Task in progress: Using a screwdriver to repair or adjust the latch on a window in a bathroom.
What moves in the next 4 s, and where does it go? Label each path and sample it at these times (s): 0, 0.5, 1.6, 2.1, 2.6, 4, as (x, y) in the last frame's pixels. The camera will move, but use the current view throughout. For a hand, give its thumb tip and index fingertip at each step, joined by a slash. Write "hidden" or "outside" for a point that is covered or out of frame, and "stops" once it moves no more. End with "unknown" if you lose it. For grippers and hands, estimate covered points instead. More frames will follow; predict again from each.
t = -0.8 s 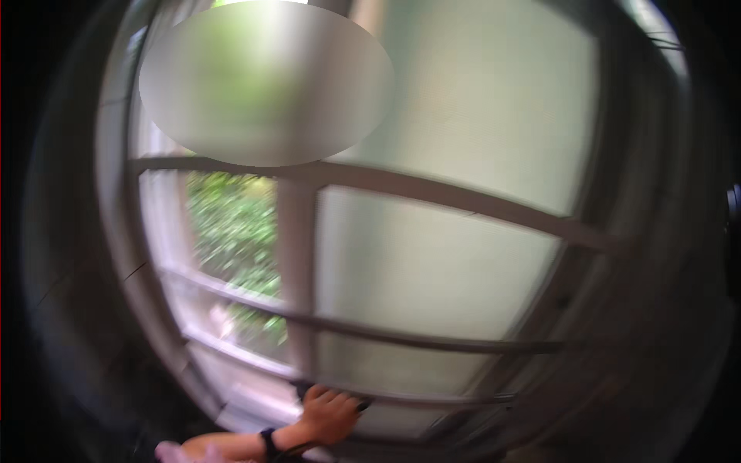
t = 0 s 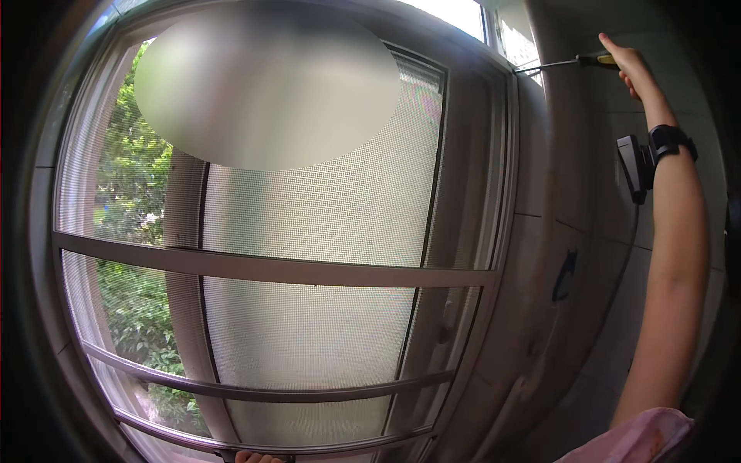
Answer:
black and yellow screwdriver: (577, 60) (578, 57) (579, 61) (583, 61) (592, 63) (585, 57)
right hand: (593, 34)/(615, 63) (599, 31)/(610, 46) (603, 36)/(612, 54) (606, 37)/(621, 60) (617, 39)/(629, 69) (612, 43)/(621, 53)

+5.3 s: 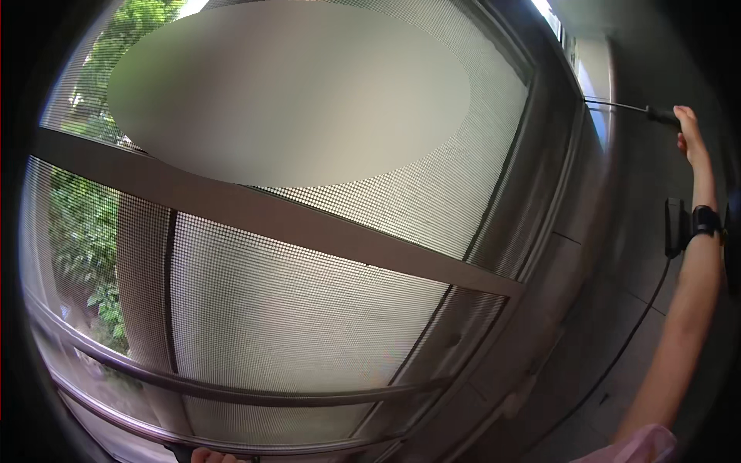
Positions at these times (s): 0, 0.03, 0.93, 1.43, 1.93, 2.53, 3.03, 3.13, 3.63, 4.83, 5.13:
black and yellow screwdriver: (645, 110) (644, 109) (642, 109) (644, 110) (642, 101) (640, 99) (643, 105) (640, 105) (640, 106) (639, 101) (631, 98)
left hand: outside outside outside outside outside outside (251, 462)/(251, 458) (260, 458)/(260, 455) (266, 453)/(261, 451) outside/(249, 458) (181, 363)/(201, 324)
right hand: (671, 105)/(674, 111) (673, 104)/(675, 107) (674, 106)/(672, 102) (672, 101)/(673, 101) (673, 93)/(670, 91) (663, 84)/(664, 81) (672, 99)/(673, 91) (669, 93)/(669, 90) (660, 91)/(665, 98) (665, 96)/(668, 91) (653, 88)/(660, 87)

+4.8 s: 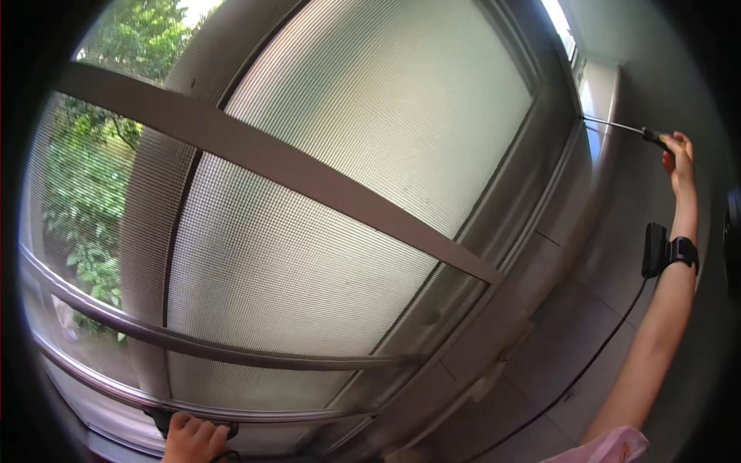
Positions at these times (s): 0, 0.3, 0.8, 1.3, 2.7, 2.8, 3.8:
left hand: (219, 443)/(217, 436) (157, 340)/(186, 292) (547, 66)/(559, 35) (552, 79)/(552, 50) (171, 423)/(160, 388) (175, 426)/(164, 395) (203, 450)/(210, 438)
right hand: (668, 135)/(671, 131) (658, 124)/(665, 125) (661, 114)/(665, 122) (659, 137)/(657, 141) (667, 140)/(666, 142) (669, 141)/(669, 137) (663, 143)/(662, 149)

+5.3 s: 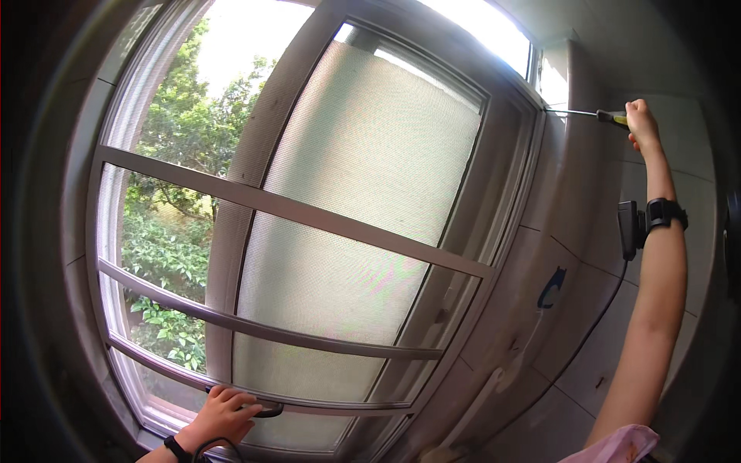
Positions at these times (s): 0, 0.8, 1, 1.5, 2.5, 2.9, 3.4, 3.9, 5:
right hand: (626, 103)/(629, 109) (623, 104)/(622, 95) (624, 90)/(625, 109) (612, 93)/(618, 93) (624, 96)/(627, 102) (621, 106)/(619, 94) (609, 90)/(622, 99) (614, 113)/(624, 112) (619, 106)/(623, 107)

